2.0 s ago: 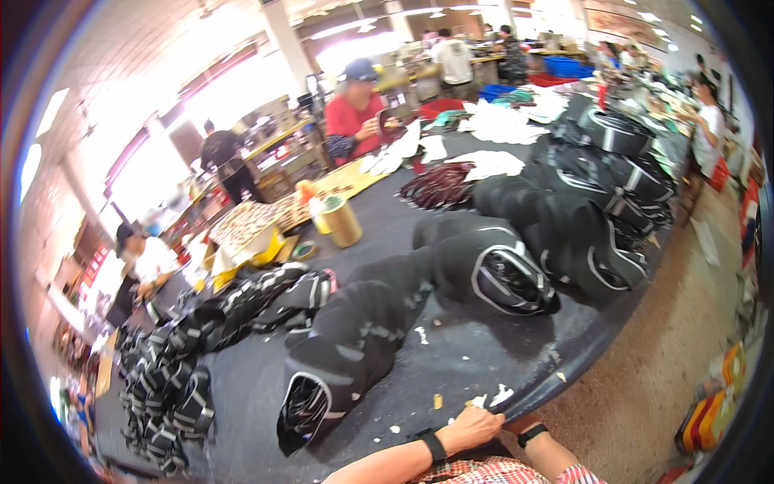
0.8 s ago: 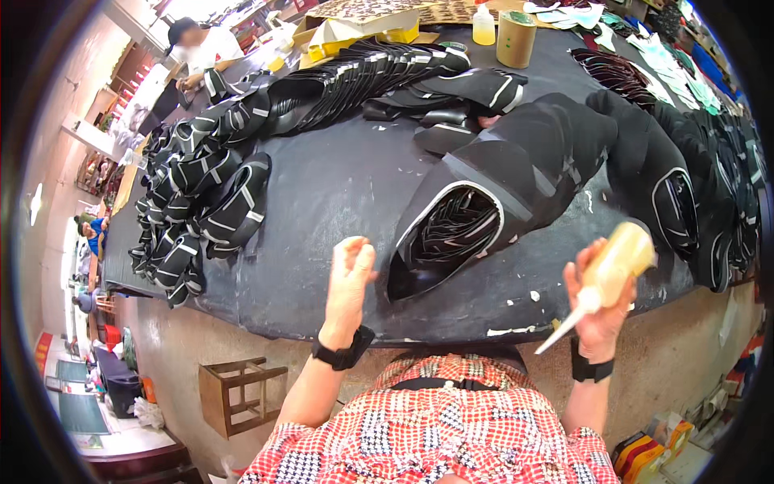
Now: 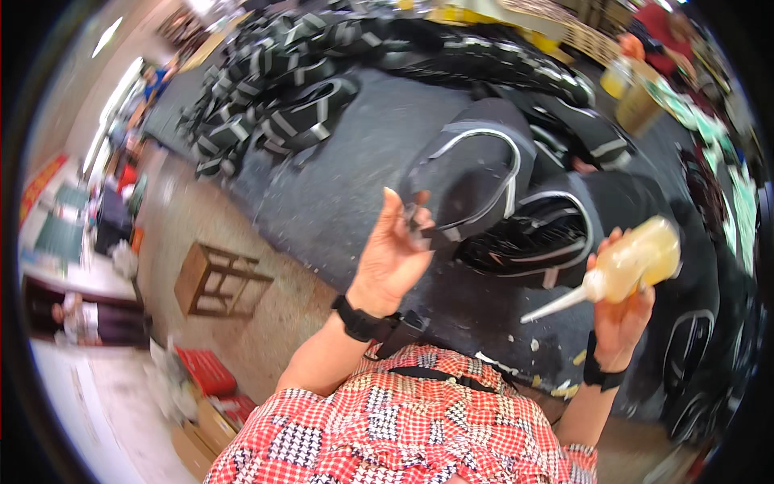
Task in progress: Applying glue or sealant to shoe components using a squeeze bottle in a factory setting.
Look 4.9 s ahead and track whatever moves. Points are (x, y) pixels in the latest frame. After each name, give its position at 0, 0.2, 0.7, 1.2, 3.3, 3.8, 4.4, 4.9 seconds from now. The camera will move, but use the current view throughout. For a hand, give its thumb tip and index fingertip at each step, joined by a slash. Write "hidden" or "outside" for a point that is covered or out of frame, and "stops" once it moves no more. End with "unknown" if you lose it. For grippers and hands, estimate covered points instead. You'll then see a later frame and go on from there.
yellow glue squeeze bottle: (631, 263) (647, 232) (636, 155) (612, 152) (594, 162) (574, 160) (600, 181) (613, 215)
black shoe upper with gray trim: (469, 173) (430, 205) (427, 204) (426, 198) (422, 206) (413, 195) (408, 46) (315, 86)
left hand: (388, 194)/(411, 193) (393, 189)/(403, 180) (418, 191)/(416, 172) (421, 188)/(417, 167) (411, 196)/(414, 173) (384, 168)/(392, 156) (334, 15)/(350, 10) (267, 99)/(264, 91)
right hand: (643, 280)/(626, 234) (663, 252)/(640, 203) (654, 163)/(637, 135) (631, 155)/(620, 130) (605, 165)/(595, 148) (600, 163)/(572, 140) (625, 194)/(584, 165) (638, 222)/(595, 195)

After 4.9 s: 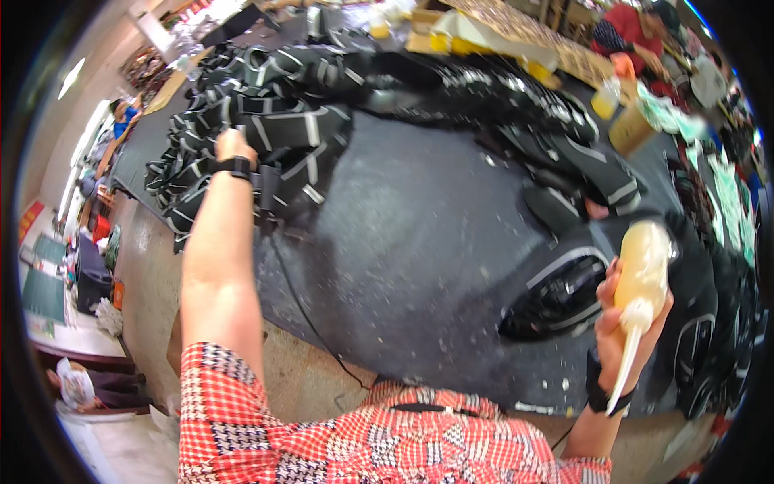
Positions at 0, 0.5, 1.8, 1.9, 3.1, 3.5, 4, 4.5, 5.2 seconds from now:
yellow glue squeeze bottle: (642, 276) (666, 312) (592, 273) (619, 262) (639, 214) (639, 211) (636, 218) (657, 216) (640, 270)
black shoe upper with gray trim: hidden (555, 280) (424, 231) (436, 241) (457, 258) (457, 256) (443, 251) (429, 247) (367, 185)
left hand: (239, 155)/(233, 145) (509, 311)/(493, 289) (409, 281)/(418, 255) (439, 293)/(444, 262) (478, 313)/(471, 263) (474, 314)/(467, 263) unknown
right hand: (665, 282)/(625, 256) (678, 322)/(656, 296) (616, 281)/(588, 252) (642, 268)/(620, 237) (652, 222)/(638, 191) (652, 224)/(636, 193) (649, 226)/(632, 196) (670, 232)/(632, 193) (663, 285)/(625, 251)

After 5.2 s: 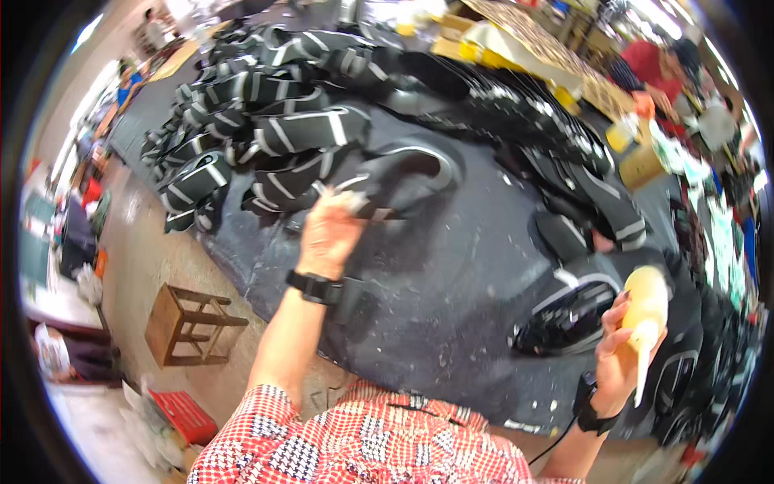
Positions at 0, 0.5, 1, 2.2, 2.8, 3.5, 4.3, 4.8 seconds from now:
yellow glue squeeze bottle: (645, 309) (670, 361) (660, 349) (652, 332) (675, 295) (613, 301) (564, 320) (678, 293)
black shoe upper with gray trim: hidden hidden (594, 296) (465, 280) (503, 279) (468, 281) (493, 307) (513, 313)
left hand: (348, 190)/(357, 172) (488, 325)/(479, 292) (559, 306)/(554, 288) (390, 268)/(423, 275) (516, 340)/(501, 251) (463, 299)/(462, 261) (478, 386)/(485, 327) (517, 367)/(528, 337)
right hand: (663, 325)/(633, 289) (677, 376)/(664, 345) (672, 358)/(656, 335) (667, 345)/(643, 307) (689, 313)/(678, 273) (644, 310)/(605, 281) (593, 313)/(552, 312) (693, 304)/(672, 265)

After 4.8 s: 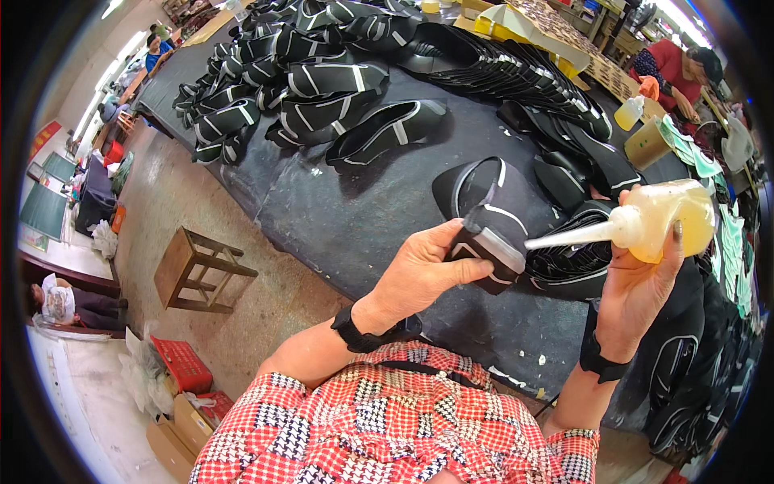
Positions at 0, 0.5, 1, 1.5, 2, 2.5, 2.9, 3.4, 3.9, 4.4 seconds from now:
yellow glue squeeze bottle: (663, 221) (633, 200) (624, 195) (630, 198) (626, 204) (640, 223) (630, 202) (656, 281) (653, 328) (631, 313)
black shoe upper with gray trim: (486, 221) (483, 236) (483, 236) (485, 237) (487, 241) (476, 251) (498, 138) (375, 104) stops
left hand: (486, 268)/(498, 240) (487, 274)/(499, 245) (485, 271)/(496, 245) (485, 271)/(498, 249) (491, 282)/(505, 257) (460, 311)/(475, 282) (446, 118)/(497, 73) (366, 109)/(391, 75) (523, 262)/(523, 262) (509, 261)/(515, 250)
right hand: (678, 228)/(655, 196) (649, 202)/(634, 178) (638, 197)/(623, 174) (643, 202)/(629, 177) (640, 208)/(629, 186) (656, 236)/(629, 206) (652, 217)/(617, 185) (668, 299)/(649, 261) (664, 341)/(650, 313) (647, 323)/(629, 300)

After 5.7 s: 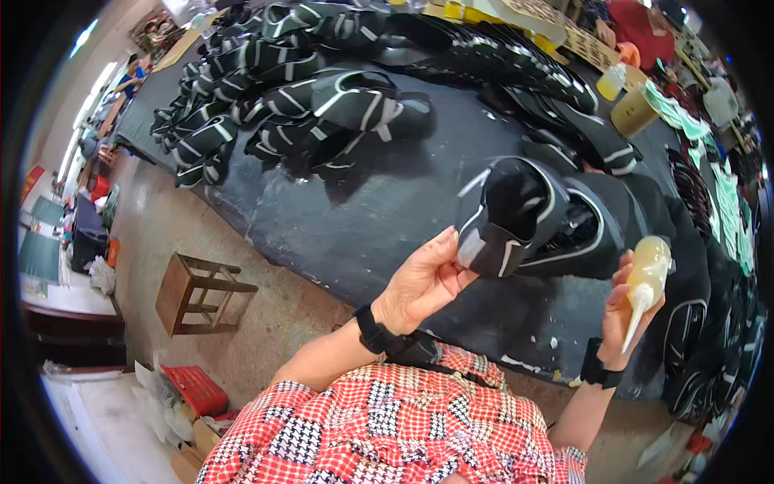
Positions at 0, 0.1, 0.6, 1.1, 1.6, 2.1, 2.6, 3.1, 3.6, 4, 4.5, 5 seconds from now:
yellow glue squeeze bottle: (647, 273) (607, 290) (589, 252) (680, 240) (668, 206) (658, 198) (658, 201) (649, 201) (635, 203) (637, 201) (665, 221) (630, 215)
black shoe upper with gray trim: (512, 218) (512, 221) (518, 232) (520, 229) (514, 231) (509, 231) (505, 231) (501, 231) (496, 232) (497, 231) (475, 238) outside
left hand: (449, 231)/(467, 218) (468, 238)/(481, 215) (470, 261)/(472, 230) (515, 280)/(531, 244) (512, 279)/(526, 243) (507, 273)/(520, 239) (502, 271)/(515, 239) (502, 272)/(515, 242) (497, 273)/(509, 242) (498, 271)/(510, 241) (484, 265)/(502, 235) outside
right hand: (656, 288)/(634, 253) (633, 297)/(594, 266) (619, 252)/(581, 241) (695, 251)/(671, 215) (684, 215)/(667, 185) (677, 206)/(659, 179) (673, 207)/(655, 179) (665, 208)/(648, 181) (652, 207)/(633, 181) (655, 205)/(634, 181) (679, 235)/(654, 197) (642, 225)/(630, 207)

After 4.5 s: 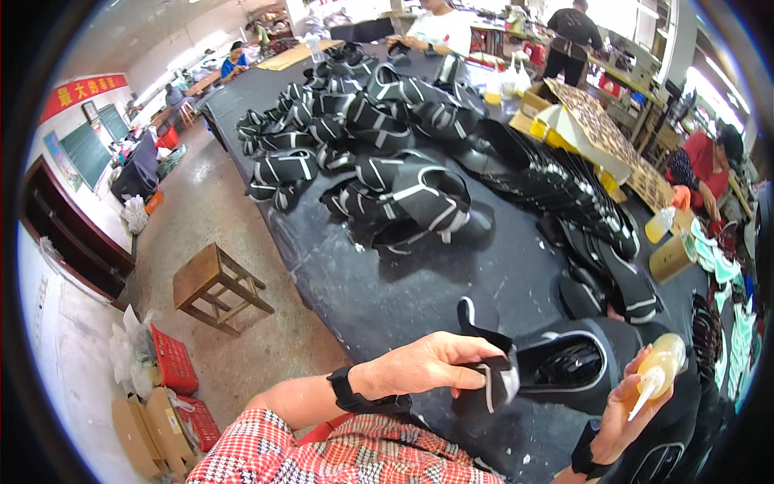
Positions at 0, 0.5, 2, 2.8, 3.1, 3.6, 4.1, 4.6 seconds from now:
yellow glue squeeze bottle: (659, 368) (629, 359) (641, 371) (647, 367) (656, 385) (637, 330) (635, 288) (633, 279)
black shoe upper with gray trim: (486, 357) (495, 120) (408, 178) stops
black shoe upper with gray trim: hidden hidden (545, 355) (455, 335) (430, 293) (457, 310) (473, 315) (471, 315)
left hand: (486, 380)/(509, 360) (481, 113)/(520, 98) (468, 379)/(477, 378) (419, 345)/(413, 323) (423, 332)/(419, 317) (481, 331)/(493, 313) (483, 346)/(497, 318) (485, 341)/(499, 317)
right hand: (668, 381)/(656, 345) (636, 371)/(632, 351) (654, 379)/(640, 363) (657, 374)/(653, 356) (654, 401)/(656, 371) (654, 341)/(638, 308) (645, 292)/(640, 263) (640, 281)/(634, 254)

